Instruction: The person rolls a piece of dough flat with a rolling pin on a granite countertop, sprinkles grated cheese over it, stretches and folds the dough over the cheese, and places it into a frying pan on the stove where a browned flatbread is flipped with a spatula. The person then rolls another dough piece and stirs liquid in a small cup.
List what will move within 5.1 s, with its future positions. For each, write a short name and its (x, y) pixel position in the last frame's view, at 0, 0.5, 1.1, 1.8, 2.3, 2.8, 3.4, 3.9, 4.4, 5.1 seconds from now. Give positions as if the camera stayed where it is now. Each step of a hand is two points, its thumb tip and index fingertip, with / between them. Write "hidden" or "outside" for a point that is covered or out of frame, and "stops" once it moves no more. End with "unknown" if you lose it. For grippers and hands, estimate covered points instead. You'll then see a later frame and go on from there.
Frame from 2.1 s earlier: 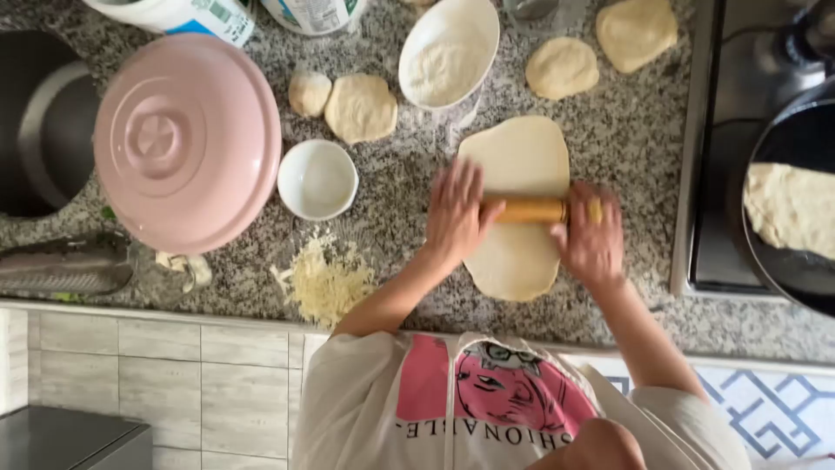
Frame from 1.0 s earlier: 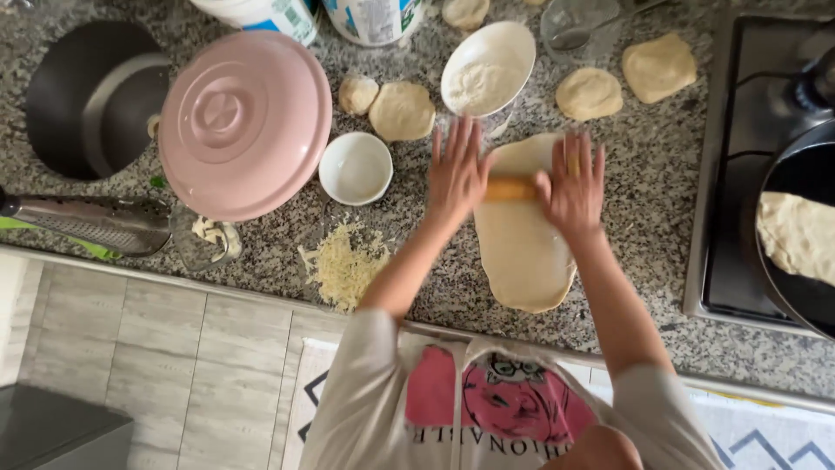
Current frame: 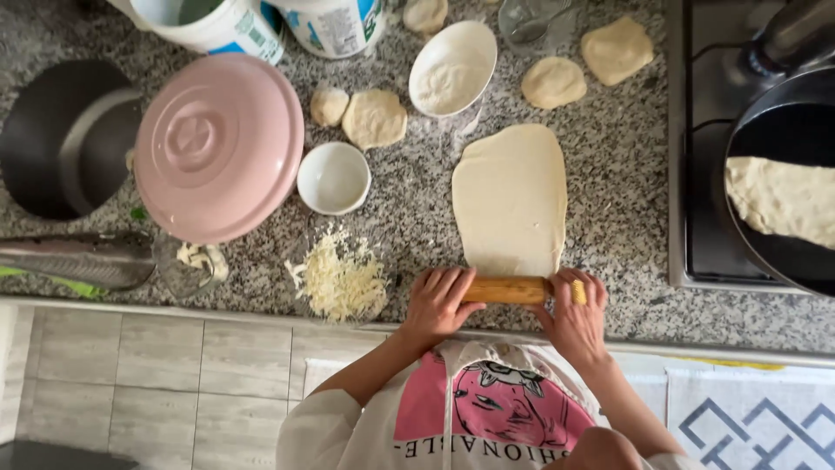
wooden rolling pin: (511, 290) (584, 176) (631, 131) (629, 140) (629, 140) (629, 140) (629, 140) (616, 135) (533, 217) (535, 290)
rolled-out dough sheet: (511, 209) (515, 206) (511, 204) (506, 219) (523, 107) (516, 206) (511, 232) (511, 216) stops
left hand: (485, 306)/(471, 268) (562, 133)/(556, 93) (552, 131)/(570, 131) (535, 153)/(534, 149) (503, 26)/(496, 35) (476, 254)/(475, 244) (532, 210)/(544, 174) (540, 242)/(556, 198) (508, 201)/(499, 166) (496, 315)/(503, 282)
right hand: (527, 307)/(552, 276) (593, 188)/(627, 167) (625, 170)/(658, 179) (541, 207)/(545, 197) (608, 79)/(600, 78) (538, 277)/(530, 259) (535, 248)/(547, 203) (607, 165)/(649, 130) (557, 211)/(572, 180) (548, 316)/(579, 284)

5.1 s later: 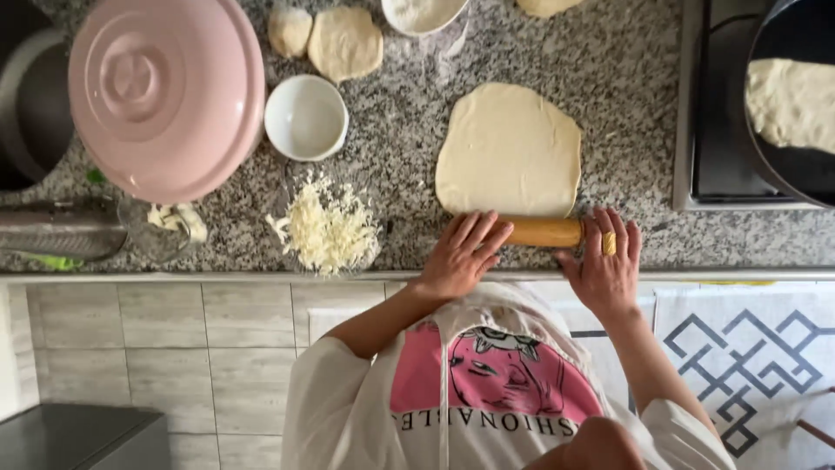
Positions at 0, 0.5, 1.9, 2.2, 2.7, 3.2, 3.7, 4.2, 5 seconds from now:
wooden rolling pin: (543, 231) (547, 230) (503, 184) (500, 225) (525, 123) outside outside stops
rolled-out dough sheet: (509, 154) (511, 149) (517, 151) (519, 148) (522, 154) (511, 145) (515, 154) (518, 151) (562, 41)
white oval flour bowl: (424, 10) (424, 10) (424, 10) (424, 10) (424, 10) outside outside stops
left hand: (501, 260)/(509, 226) (502, 242)/(492, 206) (465, 201)/(445, 166) (462, 242)/(448, 208) (490, 149)/(471, 101) outside (493, 67)/(490, 49) (493, 53)/(485, 50) outside
right hand: (556, 256)/(589, 220) (558, 252)/(591, 225) (521, 212)/(549, 173) (519, 246)/(545, 208) (550, 155)/(575, 115) outside (547, 79)/(549, 75) (552, 83)/(556, 66) outside

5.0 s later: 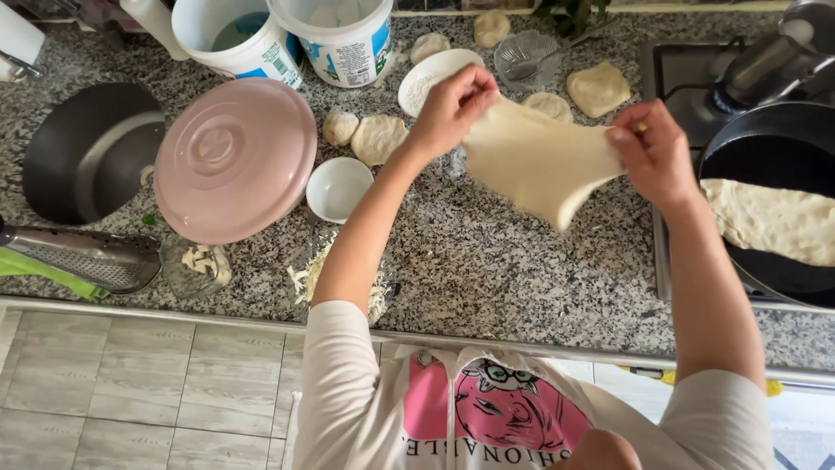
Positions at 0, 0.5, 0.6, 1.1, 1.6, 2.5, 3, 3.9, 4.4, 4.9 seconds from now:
wooden rolling pin: (515, 121) (515, 121) (515, 121) (515, 121) (515, 121) (515, 121) (515, 121) (504, 214) (515, 251) (525, 309)
rolled-out dough sheet: (538, 159) (511, 212) (512, 218) (520, 238) (512, 168) (497, 214) (492, 225) (487, 209) (486, 228) (494, 239)
left hand: (497, 96)/(493, 97) (452, 258)/(445, 258) (459, 228)/(448, 237) (493, 177)/(488, 178) (472, 154)/(472, 163) (482, 286)/(481, 278) (480, 205)/(472, 177) (484, 237)/(467, 203) (488, 262)/(480, 233) (498, 336)/(494, 307)
right hand: (615, 131)/(620, 124) (514, 305)/(511, 288) (549, 278)/(556, 288) (501, 189)/(477, 163) (561, 143)/(560, 131) (548, 275)/(547, 268) (484, 215)/(495, 175) (535, 241)/(542, 209) (535, 273)/(556, 238) (555, 334)/(575, 301)

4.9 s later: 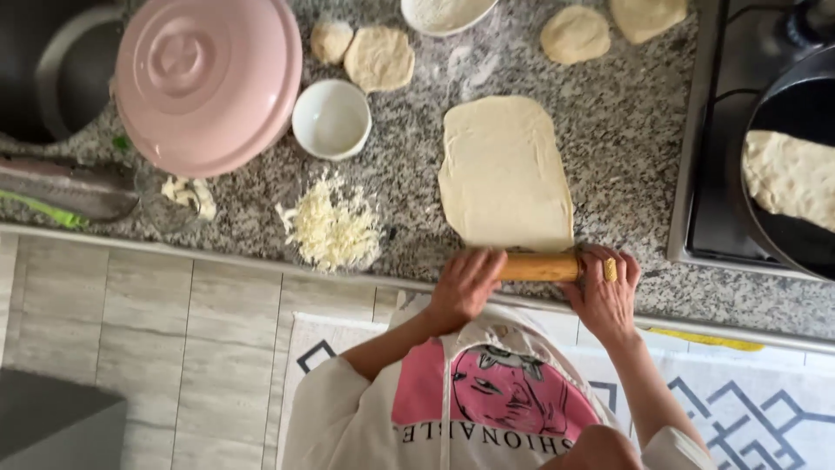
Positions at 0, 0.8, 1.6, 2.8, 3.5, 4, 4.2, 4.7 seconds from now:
wooden rolling pin: (540, 266) (501, 245) (520, 219) (537, 44) (523, 46) stops
rolled-out dough sheet: (506, 176) (494, 169) (507, 157) (525, 133) (522, 187) (573, 242) (626, 289) (527, 213)
left hand: (500, 282)/(500, 253) (462, 264)/(460, 232) (478, 243)/(473, 207) (491, 82)/(481, 71) (509, 91)/(501, 101) (509, 181)/(497, 175) (524, 240)/(522, 237) (449, 138)/(451, 137)
right hand: (560, 282)/(587, 250) (525, 258)/(542, 223) (547, 227)/(566, 198) outside/(604, 31) (538, 113)/(531, 93) (666, 155)/(666, 145) (725, 213)/(724, 199) (546, 92)/(550, 83)

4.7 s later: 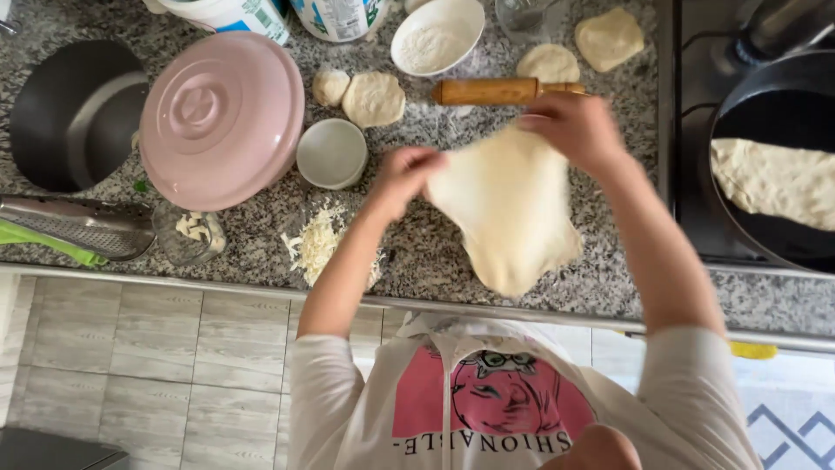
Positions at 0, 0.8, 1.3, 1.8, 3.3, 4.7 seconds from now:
rolled-out dough sheet: (509, 209) (487, 198) (480, 195) (439, 203) stops
glass plate of grated cheese: (325, 244) (325, 244) (325, 244) (325, 247) (368, 227) (383, 234)
left hand: (443, 165)/(445, 164) (474, 270)/(470, 231) (475, 236)/(461, 198) (284, 252)/(267, 241) (412, 247)/(413, 234) (375, 251)/(369, 238)
right hand: (523, 123)/(527, 117) (533, 215)/(536, 178) (492, 175)/(489, 143) (413, 217)/(404, 184) (472, 158)/(464, 152) (467, 194)/(460, 185)

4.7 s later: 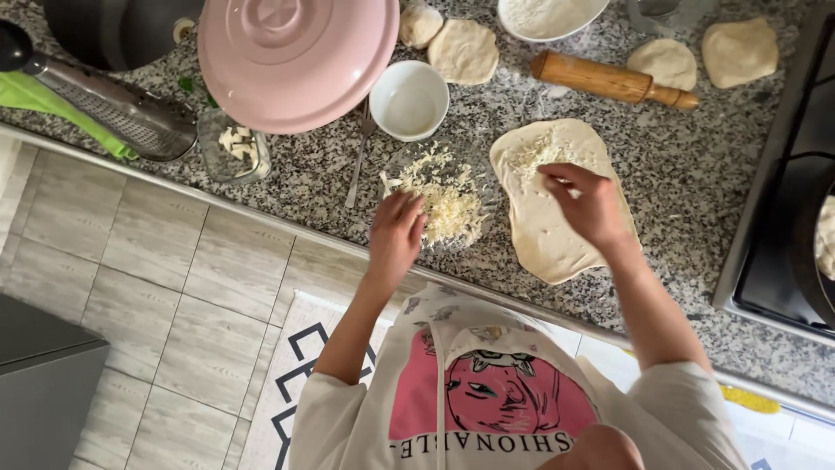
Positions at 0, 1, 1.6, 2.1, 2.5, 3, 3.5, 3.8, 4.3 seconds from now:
rolled-out dough sheet: (558, 202) (560, 198) (561, 186) (561, 194) (548, 200) (547, 193) (542, 188) (542, 196) (571, 190)
glass plate of grated cheese: (440, 198) (419, 186) (419, 186) (419, 186) (419, 186) (419, 186) (419, 186) (419, 186) (434, 187)
handful of grated cheese: (548, 159) (543, 153) (557, 143) (558, 152) (544, 154) (540, 141) (551, 137) (552, 154) (552, 154)
left hand: (424, 213)/(422, 198) (546, 235)/(553, 196) (523, 203)/(528, 192) (515, 195)/(510, 162) (520, 198)/(517, 157) (523, 216)/(524, 172) (525, 230)/(516, 184) (526, 246)/(516, 207) (397, 214)/(390, 218)
right hand: (546, 180)/(541, 169) (575, 167)/(573, 161) (565, 180)/(561, 171) (587, 167)/(576, 145) (570, 169)/(565, 146) (575, 167)/(568, 141) (572, 207)/(566, 176) (574, 207)/(568, 191) (472, 209)/(469, 177)

